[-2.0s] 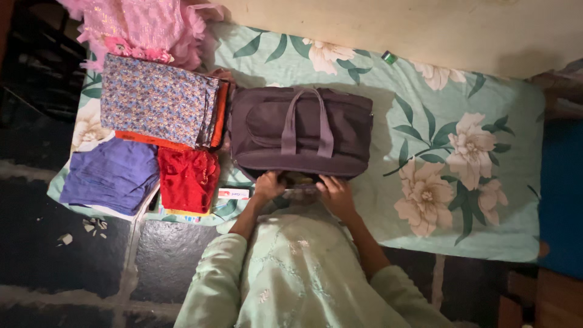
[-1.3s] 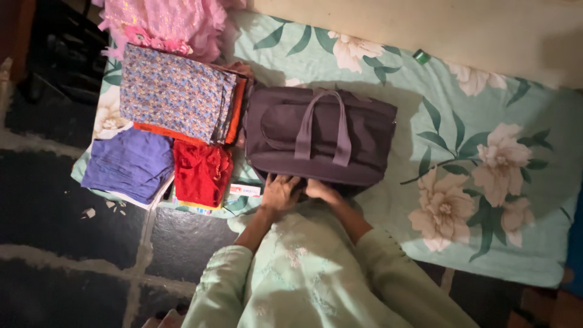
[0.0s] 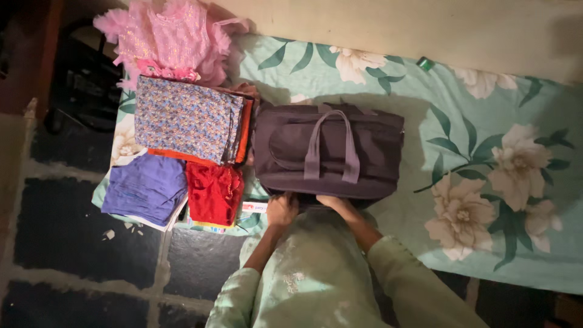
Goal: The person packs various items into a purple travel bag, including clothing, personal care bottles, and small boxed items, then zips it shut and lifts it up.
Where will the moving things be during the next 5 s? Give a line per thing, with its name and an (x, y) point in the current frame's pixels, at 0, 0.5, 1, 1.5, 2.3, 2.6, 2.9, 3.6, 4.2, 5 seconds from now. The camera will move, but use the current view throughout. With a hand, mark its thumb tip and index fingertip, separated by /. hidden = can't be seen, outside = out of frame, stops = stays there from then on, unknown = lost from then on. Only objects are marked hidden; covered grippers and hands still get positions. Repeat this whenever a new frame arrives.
purple travel bag: (328, 155) (325, 152) (323, 152) (324, 150) (329, 153) (332, 152) (328, 151) (333, 152) (329, 151) (328, 143)
yellow lotion bottle: hidden (316, 196) (318, 203) (317, 200) hidden hidden hidden hidden (323, 196) (332, 208)
left hand: (296, 199)/(293, 193) (296, 198)/(291, 194) (302, 207)/(301, 198) (292, 209)/(302, 197) (297, 205)/(300, 201) (301, 208)/(304, 202) (315, 211)/(312, 205) (316, 211)/(313, 207) (306, 202)/(303, 189) (310, 211)/(316, 202)
right hand: (314, 188)/(312, 180) (333, 196)/(335, 191) (324, 223)/(333, 201) (331, 216)/(335, 200) (338, 216)/(338, 206) (339, 201)/(341, 202) (327, 191)/(328, 183) (326, 177)/(327, 168) (332, 197)/(330, 188) (348, 213)/(350, 202)

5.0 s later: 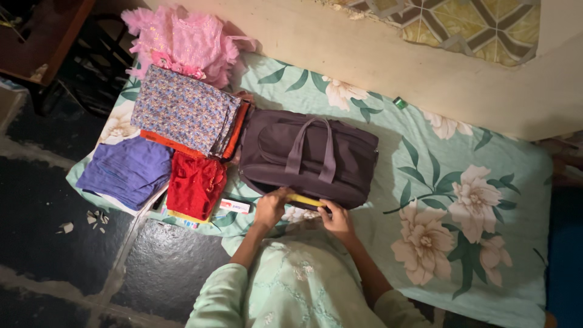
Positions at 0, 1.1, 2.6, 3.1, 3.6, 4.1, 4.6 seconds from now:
yellow lotion bottle: (305, 200) (302, 199) (246, 197) (247, 191) (245, 192) (237, 193) (237, 193)
left hand: (285, 199)/(292, 191) (283, 192)/(278, 184) (224, 192)/(223, 191) (233, 198)/(226, 183) (231, 200)/(223, 190) (231, 211)/(223, 199) (254, 199)/(253, 178)
right hand: (319, 208)/(322, 199) (324, 200)/(325, 191) (262, 203)/(263, 199) (263, 198)/(262, 196) (263, 204)/(260, 199) (264, 205)/(260, 193) (276, 205)/(269, 190)

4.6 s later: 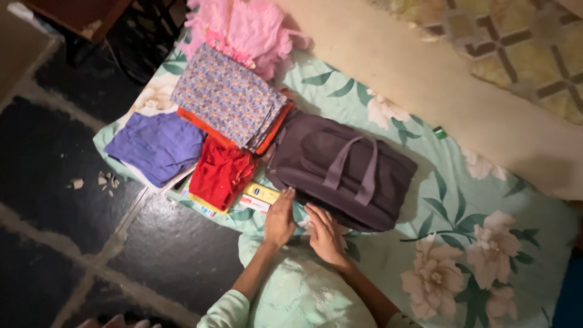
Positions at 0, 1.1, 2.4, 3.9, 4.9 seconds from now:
purple travel bag: (342, 171) (343, 178) (336, 186) (330, 185) (338, 181)
left hand: (288, 212)/(292, 191) (316, 242)/(322, 222) (312, 214)/(311, 215) (317, 210)/(316, 208) (319, 210)/(320, 204)
right hand: (311, 224)/(308, 208) (342, 227)/(335, 211) (331, 227)/(331, 223) (338, 225)/(338, 224) (343, 216)/(344, 216)

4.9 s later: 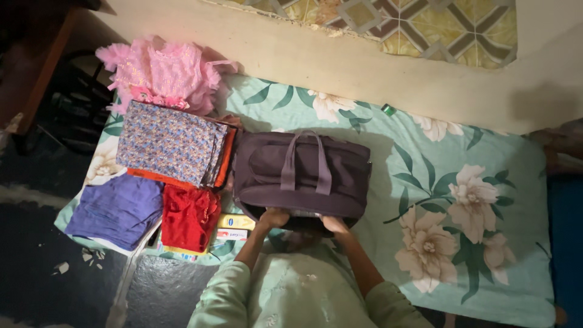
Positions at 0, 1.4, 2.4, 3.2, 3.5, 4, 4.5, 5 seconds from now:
pink-capped bottle: (303, 214) (300, 217) (303, 219) (303, 219) (299, 219) (289, 217) (287, 214) (286, 210)
left hand: (289, 212)/(291, 206) (273, 213)/(272, 208) (277, 214)/(273, 209) (303, 238)/(279, 203) (307, 234)/(278, 202) (304, 229)/(291, 212) (294, 229)/(285, 209) (288, 224)/(280, 208)
right hand: (315, 210)/(317, 209) (326, 213)/(326, 217) (333, 215)/(329, 216) (326, 220)/(322, 218) (318, 217)/(314, 214) (311, 218)/(306, 213) (308, 215)/(303, 209) (303, 215)/(300, 205)

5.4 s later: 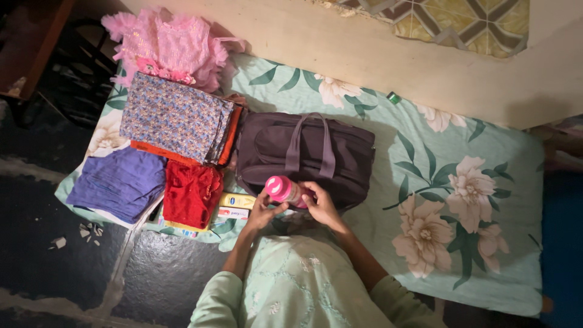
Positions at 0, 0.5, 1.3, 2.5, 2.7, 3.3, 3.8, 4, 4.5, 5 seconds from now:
pink-capped bottle: (288, 192) (288, 185) (231, 183) (239, 198) (234, 192) (231, 180) stops
left hand: (286, 205)/(282, 188) (283, 197)/(279, 181) (224, 193)/(220, 180) (239, 211)/(237, 204) (234, 205)/(232, 198) (222, 182)/(223, 178) (223, 181)/(221, 179) (223, 181)/(221, 180) (244, 190)/(231, 188) (284, 196)/(279, 190)
right hand: (303, 195)/(301, 185) (300, 190)/(299, 180) (245, 178)/(242, 180) (246, 202)/(245, 203) (242, 196)/(241, 198) (236, 179)/(235, 184) (243, 191)/(244, 188) (246, 190)/(248, 184) (267, 193)/(260, 180) (300, 183)/(302, 164)

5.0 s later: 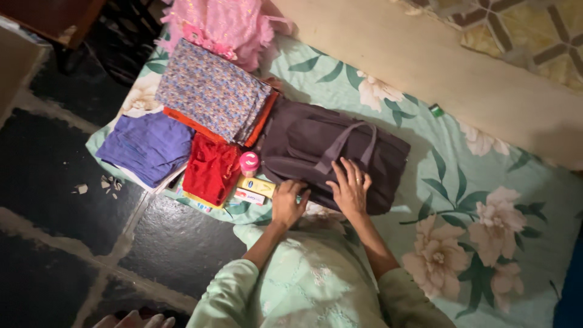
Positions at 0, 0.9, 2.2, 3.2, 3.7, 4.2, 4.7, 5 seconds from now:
purple travel bag: (333, 158) (337, 160) (332, 161) (325, 166) (324, 168) (327, 164) (330, 160) (332, 158)
left hand: (308, 193)/(304, 185) (308, 215)/(312, 205) (318, 201)/(316, 180) (308, 196)/(314, 182) (301, 206)/(299, 197) (310, 201)/(308, 198) (315, 203)/(316, 200) (317, 198)/(319, 197)
right hand: (328, 182)/(334, 163) (343, 207)/(341, 201) (344, 202)/(343, 197) (313, 199)/(312, 190) (315, 206)/(315, 195) (318, 203)/(319, 206) (327, 206)/(324, 201) (330, 202)/(328, 196)

